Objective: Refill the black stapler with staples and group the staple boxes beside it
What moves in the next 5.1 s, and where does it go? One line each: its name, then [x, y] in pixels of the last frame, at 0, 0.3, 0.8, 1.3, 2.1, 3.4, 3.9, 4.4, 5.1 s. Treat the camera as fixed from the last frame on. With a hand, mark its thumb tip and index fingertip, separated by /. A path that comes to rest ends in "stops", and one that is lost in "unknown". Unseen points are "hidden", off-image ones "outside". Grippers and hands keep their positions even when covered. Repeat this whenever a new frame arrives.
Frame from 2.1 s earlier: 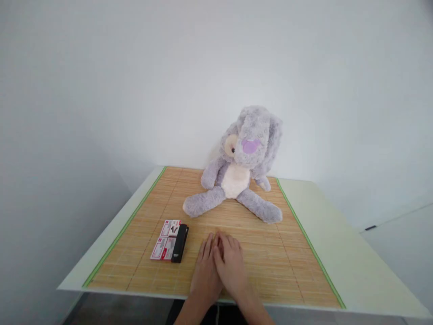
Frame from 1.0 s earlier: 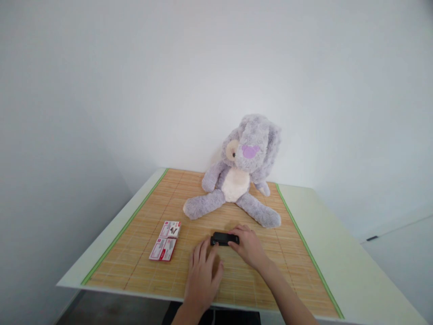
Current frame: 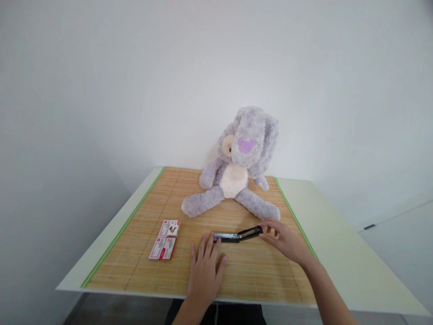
red and white staple box: [168, 248] [168, 248] [169, 246] [201, 250] [227, 260] [230, 257] [218, 257] [227, 256] [229, 258]
left hand: [222, 258]/[223, 239] [221, 257]/[222, 238] [181, 254]/[179, 238] [199, 263]/[204, 260] [225, 268]/[231, 257] [217, 265]/[217, 254] [217, 265]/[217, 253] [217, 265]/[217, 253] [227, 267]/[226, 254]
right hand: [262, 234]/[259, 228] [267, 242]/[263, 234] [270, 260]/[266, 253] [240, 265]/[236, 262] [240, 259]/[238, 263] [236, 257]/[232, 250] [223, 255]/[223, 259] [238, 255]/[238, 259] [236, 265]/[233, 260]

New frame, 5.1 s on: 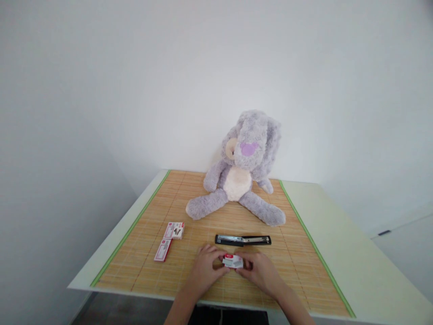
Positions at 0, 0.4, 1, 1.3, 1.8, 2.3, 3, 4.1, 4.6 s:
black stapler: [243, 240] [243, 240] [244, 241] [243, 243] [243, 244] [243, 244] [243, 244] [225, 244] [248, 241]
left hand: [230, 270]/[230, 257] [219, 250]/[220, 244] [222, 252]/[223, 241] [222, 253]/[223, 241] [222, 254]/[223, 242] [222, 254]/[223, 242] [221, 253]/[223, 242] [223, 254]/[223, 242] [227, 260]/[228, 241]
right hand: [239, 269]/[237, 264] [231, 265]/[230, 253] [231, 252]/[228, 249] [235, 246]/[232, 244] [240, 249]/[239, 246] [231, 255]/[228, 248] [266, 245]/[263, 234] [230, 250]/[224, 246] [252, 248]/[251, 242]

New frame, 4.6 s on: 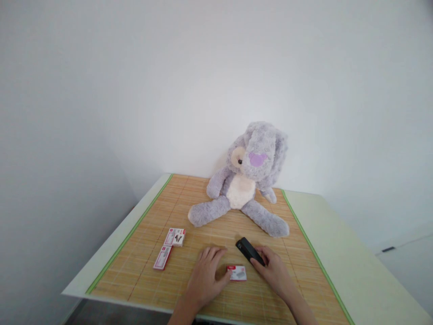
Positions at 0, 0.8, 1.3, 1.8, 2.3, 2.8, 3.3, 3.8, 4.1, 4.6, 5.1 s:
black stapler: [250, 252] [255, 259] [248, 265] [240, 263] stops
red and white staple box: [236, 273] [209, 261] [218, 266] [230, 271] [230, 270] [230, 271] [230, 271] [230, 271] [230, 271] hidden hidden
white staple box with red border: [170, 237] [170, 237] [170, 237] [170, 237] [170, 237] [170, 236] [171, 234] [187, 235] [222, 262] [228, 269] [231, 270]
left hand: [229, 272]/[230, 252] [218, 265]/[212, 251] [221, 284]/[221, 256] [237, 293]/[235, 262] [238, 296]/[235, 259] [170, 241]/[167, 236] [178, 233]/[169, 226] [193, 237]/[188, 226] [226, 269]/[224, 252] [231, 293]/[229, 255] [237, 297]/[234, 254]
right hand: [255, 260]/[254, 253] [255, 264]/[254, 254] [248, 288]/[247, 264] [244, 288]/[238, 267] [244, 290]/[239, 262] [246, 287]/[247, 261] [246, 287]/[246, 263] [244, 289]/[247, 260] [245, 289]/[246, 261] [244, 289]/[243, 262] [244, 289]/[242, 264]

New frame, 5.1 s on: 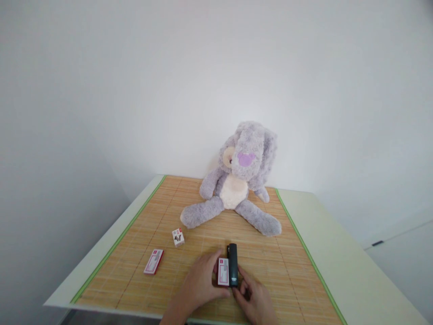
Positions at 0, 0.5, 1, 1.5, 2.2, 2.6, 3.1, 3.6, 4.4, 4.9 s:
white staple box with red border: [154, 261] [154, 261] [199, 273] [216, 270] [223, 270] stops
small white box with black picture: [178, 237] [178, 237] [178, 237] [178, 237] [178, 237] [182, 237] [226, 245] stops
left hand: [228, 299]/[226, 255] [152, 273]/[155, 243] [197, 289]/[201, 263] [216, 286]/[220, 265] [211, 256]/[209, 244] [176, 234]/[175, 234] [220, 240]/[220, 236] [219, 240]/[220, 235] [220, 242]/[220, 238] [226, 264]/[219, 248]
right hand: [237, 290]/[235, 265] [236, 290]/[236, 264] [236, 289]/[236, 264] [237, 290]/[236, 265] [237, 289]/[235, 265] [237, 290]/[237, 266] [231, 291]/[236, 264] [230, 289]/[235, 262] stops

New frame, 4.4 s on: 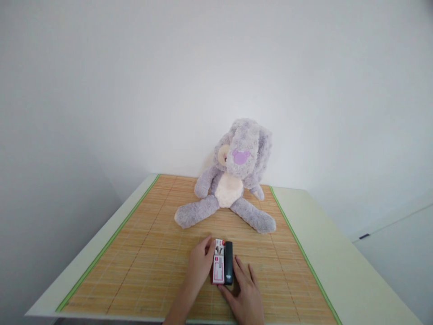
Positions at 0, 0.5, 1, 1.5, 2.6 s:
black stapler: [229, 262] [228, 262] [262, 261] [281, 261] [280, 262]
white staple box with red border: [219, 269] [219, 268] [255, 265] [273, 264] [273, 267]
small white box with black picture: [219, 247] [218, 248] [250, 248] [267, 248] [266, 248]
left hand: [215, 241]/[216, 237] [221, 263]/[214, 247] [260, 267]/[245, 247] [280, 270]/[262, 247] [268, 264]/[263, 243]
right hand: [222, 286]/[230, 258] [224, 286]/[229, 259] [264, 284]/[263, 261] [281, 283]/[281, 260] [280, 283]/[280, 261]

